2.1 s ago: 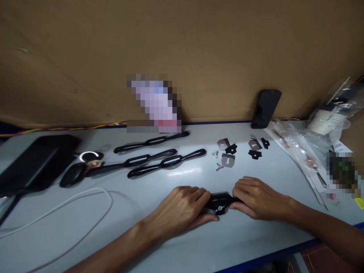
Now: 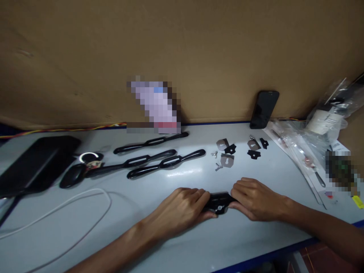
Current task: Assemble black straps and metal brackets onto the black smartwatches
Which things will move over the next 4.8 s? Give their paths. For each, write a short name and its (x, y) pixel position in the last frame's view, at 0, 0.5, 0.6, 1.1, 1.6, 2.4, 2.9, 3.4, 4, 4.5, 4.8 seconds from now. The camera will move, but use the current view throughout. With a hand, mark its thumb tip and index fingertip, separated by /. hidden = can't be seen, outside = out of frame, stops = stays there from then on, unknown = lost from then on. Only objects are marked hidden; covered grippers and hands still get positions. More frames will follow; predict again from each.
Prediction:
black two-handled tool with fitted bracket: (219, 202) (219, 203) (219, 203) (220, 204) (218, 205) (226, 199) (287, 169) (282, 168) stops
black slotted two-handled tool body: (169, 162) (169, 162) (169, 162) (169, 162) (169, 162) (169, 162) (168, 163) (205, 201) (228, 203) (230, 206) (231, 207)
slotted silver metal plate: (227, 161) (227, 161) (227, 161) (227, 161) (227, 161) (227, 161) (227, 161) (234, 162) (237, 164) (238, 174) (241, 175)
left hand: (216, 214)/(204, 206) (217, 215)/(204, 206) (217, 215)/(204, 206) (217, 215)/(205, 206) (217, 216)/(204, 208) (216, 208)/(207, 201) (184, 167)/(190, 155) (208, 204)/(226, 192) (220, 204)/(223, 191) (221, 208)/(223, 204) (221, 208)/(223, 204)
right hand: (228, 204)/(234, 202) (233, 201)/(238, 205) (233, 201)/(238, 206) (232, 200)/(237, 207) (219, 214)/(228, 205) (235, 202)/(236, 202) (256, 164)/(255, 162) (242, 176)/(234, 168) (241, 170)/(241, 164) (242, 178)/(242, 170) (244, 181)/(243, 172)

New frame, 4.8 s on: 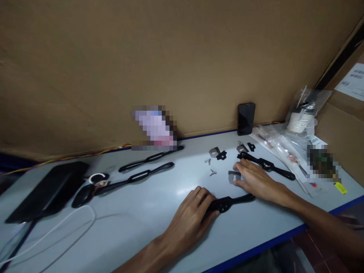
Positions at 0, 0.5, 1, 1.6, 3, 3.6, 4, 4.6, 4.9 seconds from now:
slotted silver metal plate: (234, 177) (238, 178) (221, 188) (222, 202) (221, 204) stops
small black bracket: (221, 155) (221, 155) (221, 155) (221, 155) (222, 155) (224, 200) (224, 205) stops
small silver thumbscrew: (213, 173) (213, 173) (213, 173) (213, 173) (213, 173) (213, 173) (213, 173) (227, 169) (226, 184)
left hand: (215, 207)/(217, 204) (215, 208)/(216, 204) (212, 206)/(214, 205) (210, 208)/(212, 207) (205, 207)/(210, 206) (205, 207)/(210, 207) (205, 207)/(209, 208) (204, 209)/(211, 206) (206, 207)/(216, 200)
right hand: (236, 182)/(235, 174) (241, 182)/(240, 176) (224, 186)/(220, 182) (222, 201)/(217, 195) (229, 159)/(223, 154) (224, 192)/(224, 197) (218, 186)/(218, 185) (229, 171)/(227, 173) (228, 185)/(226, 189)

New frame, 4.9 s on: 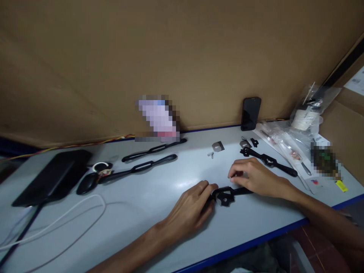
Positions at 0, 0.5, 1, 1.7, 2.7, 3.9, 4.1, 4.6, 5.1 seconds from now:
small silver thumbscrew: (229, 178) (223, 198) hidden hidden hidden hidden hidden hidden hidden
left hand: (208, 199)/(219, 193) (209, 198)/(217, 192) (209, 199)/(217, 195) (209, 198)/(216, 196) (210, 198)/(217, 195) (216, 198)/(214, 201) (215, 197)/(217, 198) (217, 199)/(215, 200) (216, 199)/(214, 201)
right hand: (231, 179)/(229, 182) (224, 195)/(225, 202) (225, 199)/(224, 206) (224, 201)/(222, 206) (223, 198)/(222, 205) (227, 194)/(221, 197) (224, 198)/(221, 200) (224, 198)/(221, 203) (222, 199)/(223, 204)

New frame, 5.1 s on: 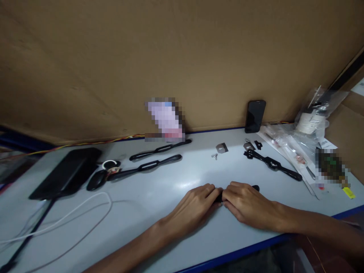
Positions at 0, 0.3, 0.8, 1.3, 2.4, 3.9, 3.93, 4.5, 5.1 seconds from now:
left hand: (220, 200)/(218, 203) (219, 199)/(217, 203) (219, 200)/(219, 201) (219, 200)/(223, 196) stops
right hand: (226, 201)/(226, 206) (224, 198)/(226, 204) (224, 201)/(223, 203) (232, 206)/(223, 210) (229, 202)/(224, 205) (221, 204)/(230, 201) (222, 201)/(231, 200) (225, 203)/(229, 203) (226, 196)/(234, 204)

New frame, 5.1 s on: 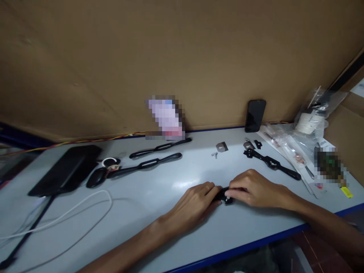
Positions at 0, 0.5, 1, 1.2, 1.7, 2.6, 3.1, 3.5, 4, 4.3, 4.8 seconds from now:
right hand: (226, 194)/(233, 202) (223, 197)/(234, 204) (225, 199)/(233, 207) (226, 199)/(236, 207) (227, 196)/(234, 203) (236, 194)/(237, 191) (231, 201)/(229, 198) (225, 204)/(227, 209) (228, 188)/(234, 191) (225, 199)/(230, 198) (230, 194)/(232, 197)

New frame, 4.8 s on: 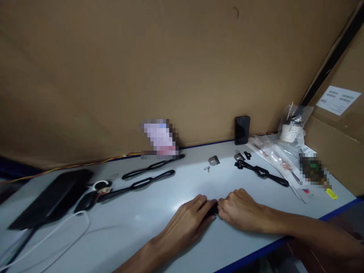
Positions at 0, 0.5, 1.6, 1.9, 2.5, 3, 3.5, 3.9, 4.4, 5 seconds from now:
black slotted two-handled tool body: (217, 207) hidden (241, 180) (239, 169) (239, 169) (239, 169) (239, 169) (239, 169) (240, 178) (243, 177)
black slotted two-handled tool body: (157, 165) (157, 165) (197, 175) (198, 176) (187, 174) (203, 185) (207, 185) (200, 199) stops
black slotted two-handled tool body: (142, 183) (142, 183) (142, 183) (142, 183) (142, 183) (142, 183) (143, 183) (163, 176) (169, 174) (169, 174)
left hand: (213, 214)/(218, 204) (204, 192)/(207, 182) (193, 180)/(195, 166) (193, 183)/(197, 171) (187, 176)/(190, 178) (201, 190)/(204, 181) (129, 187)/(147, 179) (155, 180)/(160, 178) (190, 193)/(195, 189) (194, 194)/(197, 196)

